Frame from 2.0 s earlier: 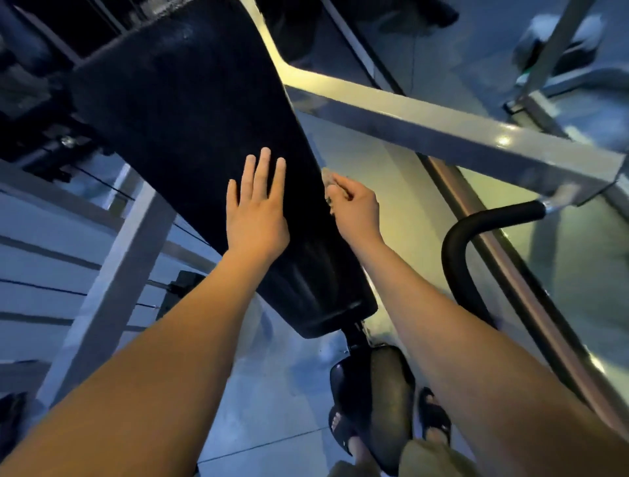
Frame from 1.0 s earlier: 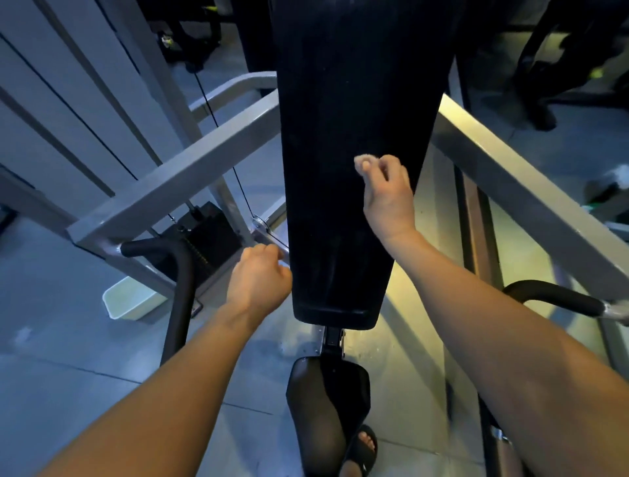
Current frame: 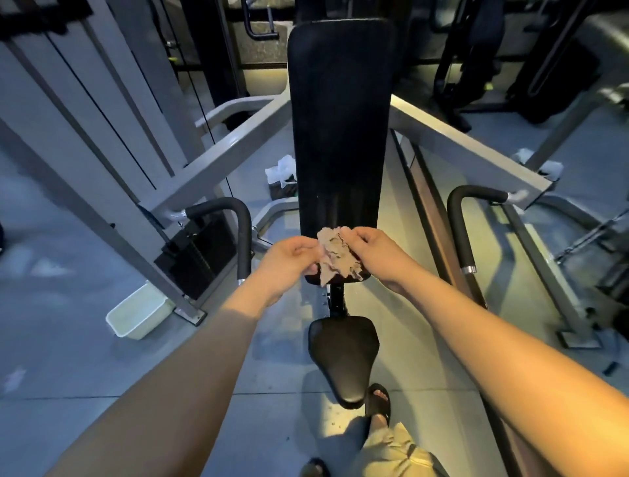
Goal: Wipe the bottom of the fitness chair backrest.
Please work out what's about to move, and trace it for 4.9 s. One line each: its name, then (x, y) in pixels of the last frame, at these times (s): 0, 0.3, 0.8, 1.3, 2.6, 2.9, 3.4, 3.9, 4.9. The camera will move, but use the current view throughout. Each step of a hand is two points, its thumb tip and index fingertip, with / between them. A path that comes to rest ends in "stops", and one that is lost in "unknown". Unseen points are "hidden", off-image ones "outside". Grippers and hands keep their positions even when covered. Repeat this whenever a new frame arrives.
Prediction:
crumpled white wipe: (337, 256) (328, 254) (353, 244) (362, 241) (368, 184) (364, 186) (346, 219) (344, 218) (342, 198)
left hand: (320, 253)/(326, 251) (305, 244)/(320, 260) (344, 245)/(348, 251) (349, 225)/(348, 228) (293, 217)/(297, 222) (296, 218)/(294, 219) stops
right hand: (341, 228)/(339, 249) (363, 227)/(354, 249) (373, 233)/(369, 238) (370, 236)/(369, 238) (372, 192)/(373, 183) (367, 192)/(368, 182) (353, 222)/(347, 219) (352, 220)/(345, 217) (350, 201)/(344, 200)

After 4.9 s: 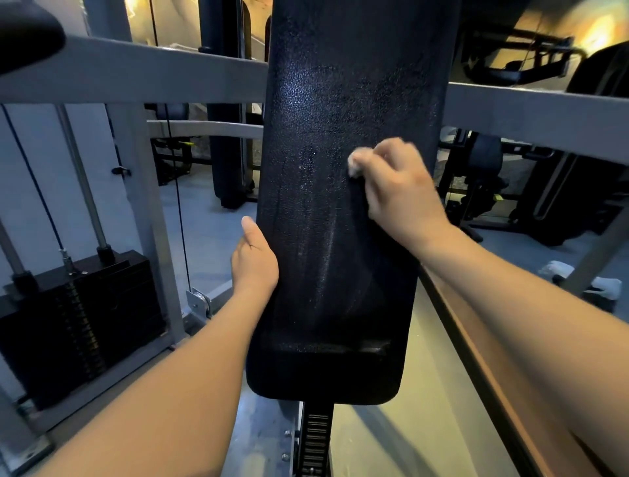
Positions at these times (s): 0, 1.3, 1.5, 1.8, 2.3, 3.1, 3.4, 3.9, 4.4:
crumpled white wipe: (357, 162) (355, 131) (315, 181) (318, 132) (289, 152) (269, 115) (275, 224) (270, 226) (280, 224)
left hand: (244, 219)/(257, 236) (244, 221)/(256, 235) (244, 222)/(258, 237) (243, 222)/(256, 233) (241, 223)/(262, 237) (238, 222)/(263, 239) (243, 224)/(248, 237) (277, 267)/(271, 243) (270, 266)/(271, 228)
right hand: (375, 168)/(360, 168) (367, 135)/(362, 128) (329, 191)/(321, 185) (333, 131)/(326, 126) (304, 156)/(294, 155) (295, 111)/(279, 112) (290, 228)/(284, 230) (290, 235)/(277, 235) (301, 222)/(291, 224)

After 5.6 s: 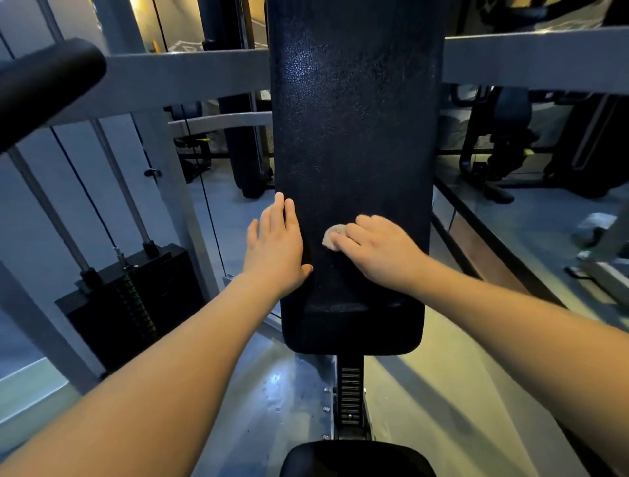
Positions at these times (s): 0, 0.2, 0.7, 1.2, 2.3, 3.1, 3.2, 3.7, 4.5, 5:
crumpled white wipe: (332, 237) (359, 150) (352, 113) (325, 156) (339, 154) (418, 149) (418, 151) (407, 104) (409, 180) (436, 150)
left hand: (313, 266)/(284, 196) (313, 266)/(285, 196) (311, 265)/(285, 197) (310, 246)/(289, 206) (327, 230)/(308, 143) (355, 236)/(330, 145) stops
right hand: (351, 243)/(342, 244) (380, 158)/(372, 155) (374, 128)/(360, 123) (337, 171)/(342, 147) (355, 158)/(356, 158) (420, 146)/(427, 137) (425, 149)/(433, 137) (414, 102)/(427, 99) (412, 185)/(417, 182) (430, 159)/(444, 147)

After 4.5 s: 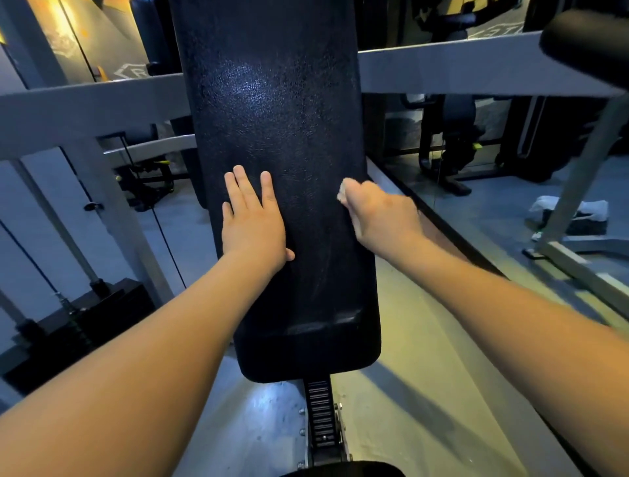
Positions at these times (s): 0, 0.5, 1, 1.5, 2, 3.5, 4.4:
crumpled white wipe: (343, 194) (364, 161) (361, 183) (335, 75) (323, 131) (320, 213) (301, 207)
right hand: (346, 199)/(352, 194) (359, 171)/(372, 158) (359, 186)/(371, 177) (343, 85)/(344, 51) (338, 139)/(328, 126) (323, 219)/(319, 201) (328, 214)/(304, 203)

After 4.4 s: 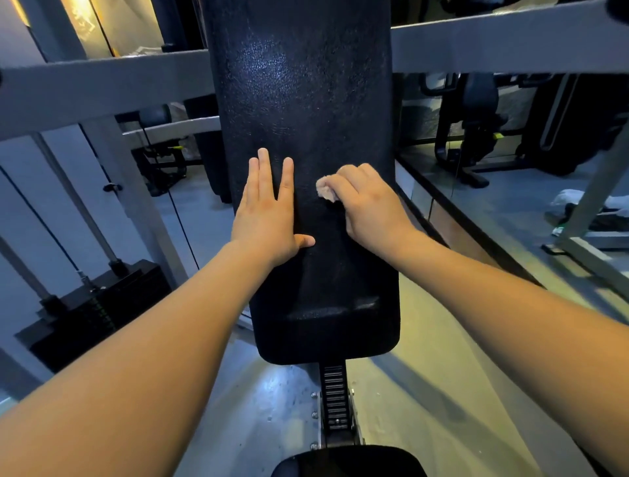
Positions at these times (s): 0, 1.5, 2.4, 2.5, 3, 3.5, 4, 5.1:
crumpled white wipe: (325, 189) (336, 260) (353, 248) (353, 278) (383, 159) (401, 247) (404, 158) (409, 209)
left hand: (315, 236)/(283, 154) (310, 240)/(284, 157) (308, 241)/(290, 161) (309, 243)/(304, 167) (334, 240)/(319, 158) (361, 246)/(348, 161) (355, 242)/(344, 161) (355, 240)/(342, 161)
right hand: (353, 196)/(329, 184) (355, 263)/(336, 257) (379, 261)/(359, 252) (379, 291)/(358, 281) (399, 170)/(385, 160) (412, 252)/(402, 245) (404, 159)/(399, 157) (405, 211)/(403, 208)

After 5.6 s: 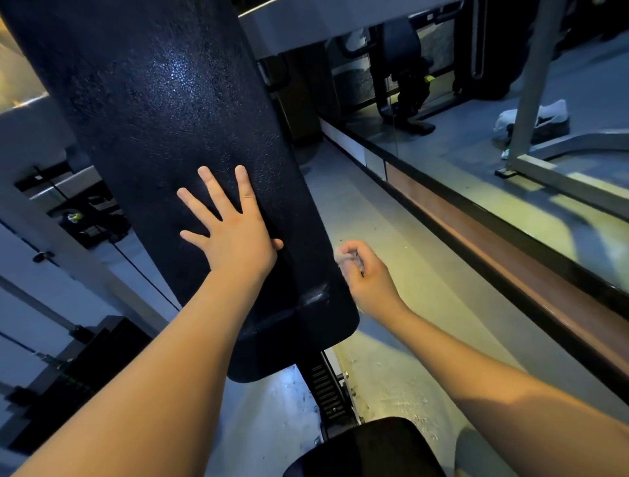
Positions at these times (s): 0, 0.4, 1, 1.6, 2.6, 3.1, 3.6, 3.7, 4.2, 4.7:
crumpled white wipe: (346, 258) (334, 245) (341, 237) (357, 283) (370, 321) (364, 298) (369, 332) (373, 316) (253, 323) (114, 301)
left hand: (280, 239)/(236, 167) (279, 241)/(239, 171) (278, 240)/(238, 171) (279, 240)/(239, 172) (299, 258)/(290, 204) (298, 259)/(291, 205) (299, 261)/(291, 206) (293, 258)/(289, 216) (256, 335)/(235, 322) (99, 304)/(98, 300)
right hand: (344, 262)/(338, 260) (337, 253)/(329, 245) (334, 232)/(334, 233) (353, 280)/(344, 281) (366, 323)/(360, 320) (358, 296)/(348, 290) (372, 324)/(362, 324) (376, 309)/(368, 306) (253, 301)/(239, 306) (210, 234)/(194, 216)

